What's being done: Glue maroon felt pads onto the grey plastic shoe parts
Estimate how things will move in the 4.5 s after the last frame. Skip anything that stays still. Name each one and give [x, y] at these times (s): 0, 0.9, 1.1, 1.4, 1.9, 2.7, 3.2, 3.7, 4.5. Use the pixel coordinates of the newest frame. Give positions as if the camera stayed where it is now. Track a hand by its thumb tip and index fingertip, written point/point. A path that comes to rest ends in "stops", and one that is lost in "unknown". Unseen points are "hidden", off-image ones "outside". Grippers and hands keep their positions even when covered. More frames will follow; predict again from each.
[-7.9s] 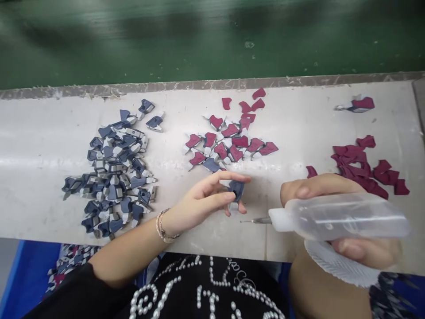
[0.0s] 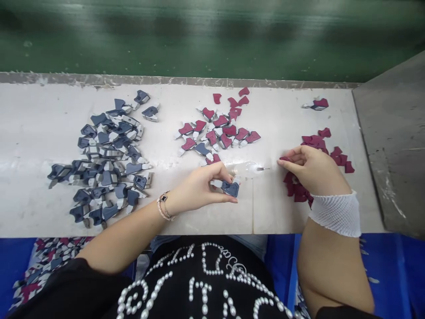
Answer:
grey plastic shoe part: [229, 188] [230, 183] [231, 183] [232, 187] [234, 185] [234, 187] [240, 193] [238, 191] [239, 196]
maroon felt pad: [286, 160] [266, 184] [256, 199] [239, 199] [235, 192] [235, 192] [241, 199] [238, 196] [240, 201]
left hand: [238, 205]/[227, 185] [239, 198]/[232, 182] [241, 196]/[233, 183] [241, 197]/[235, 188] [243, 199]/[235, 190] [245, 204]/[238, 192] [246, 215]/[241, 201] [244, 210]/[239, 196] [243, 215]/[238, 201]
right hand: [277, 159]/[284, 160] [269, 184]/[273, 187] [261, 207]/[252, 202] [248, 206]/[246, 205] [245, 195]/[247, 198] [246, 192]/[251, 196] [252, 197]/[245, 197] [248, 194]/[241, 183] [248, 194]/[246, 198]

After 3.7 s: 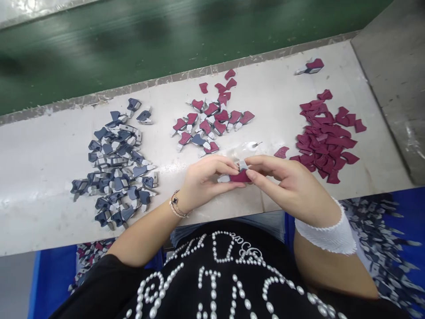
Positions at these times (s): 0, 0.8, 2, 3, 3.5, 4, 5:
grey plastic shoe part: [239, 173] [241, 177] [226, 173] [214, 145] [202, 138] stops
grey plastic shoe part: [144, 116] [144, 116] [144, 116] [144, 116] hidden hidden [221, 170]
clear glue bottle with needle tip: [244, 150] [244, 150] [244, 150] [244, 150] [245, 152] [295, 157] [265, 164]
maroon felt pad: [240, 177] [242, 181] hidden [218, 146] [202, 135] stops
right hand: [246, 172]/[239, 164] [246, 172]/[245, 177] [241, 182]/[231, 168] [269, 167]/[263, 142] [240, 156]/[235, 148] [286, 161]/[279, 141] [239, 169]/[250, 159]

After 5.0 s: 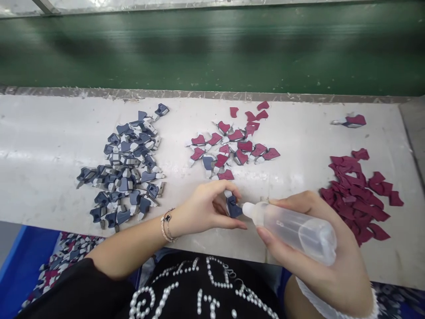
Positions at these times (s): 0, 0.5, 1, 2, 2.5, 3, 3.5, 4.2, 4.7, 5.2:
grey plastic shoe part: [233, 206] [235, 208] [233, 207] [232, 205] [234, 210] [237, 205] [240, 204] [245, 211] [244, 215] [242, 211]
clear glue bottle with needle tip: [294, 230] [284, 229] [280, 232] [297, 240] [284, 232] [325, 215] [269, 181] [260, 188] stops
maroon felt pad: hidden hidden hidden hidden hidden hidden hidden [299, 201] [296, 209] [271, 217]
left hand: [249, 235]/[239, 201] [251, 236]/[242, 203] [248, 235]/[240, 202] [246, 230]/[238, 199] [248, 235]/[242, 204] [243, 242]/[239, 190] [243, 220]/[234, 196] [244, 218]/[242, 201] [245, 220]/[243, 205] [245, 217]/[241, 202]
right hand: [259, 222]/[275, 216] [252, 222]/[265, 217] [250, 228]/[261, 223] [261, 232]/[278, 231] [251, 223]/[264, 223] [294, 213]/[317, 199] [262, 190]/[267, 169] [304, 203]/[305, 193] [286, 207]/[301, 216] [269, 224]/[272, 226]

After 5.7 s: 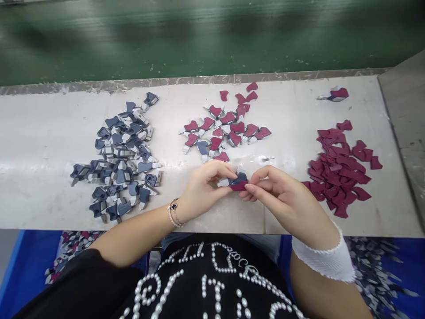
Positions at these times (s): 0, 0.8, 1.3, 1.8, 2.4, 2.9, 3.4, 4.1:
grey plastic shoe part: [238, 179] [239, 179] [243, 185] [245, 188] [245, 192] [245, 192] [245, 191] [242, 184]
maroon felt pad: [239, 187] [240, 182] [244, 188] [246, 193] [246, 196] [246, 197] [246, 196] [242, 188]
left hand: [238, 187]/[235, 180] [245, 195]/[239, 181] [245, 201]/[243, 187] [245, 203]/[245, 190] [247, 207]/[246, 193] [247, 208]/[246, 194] [244, 205]/[245, 193] [242, 200]/[242, 184]
right hand: [247, 184]/[251, 188] [246, 176]/[253, 185] [253, 180]/[248, 183] [252, 186]/[250, 194] [253, 188]/[252, 198] [254, 191]/[252, 196] [252, 191]/[246, 191] [251, 193]/[241, 178]

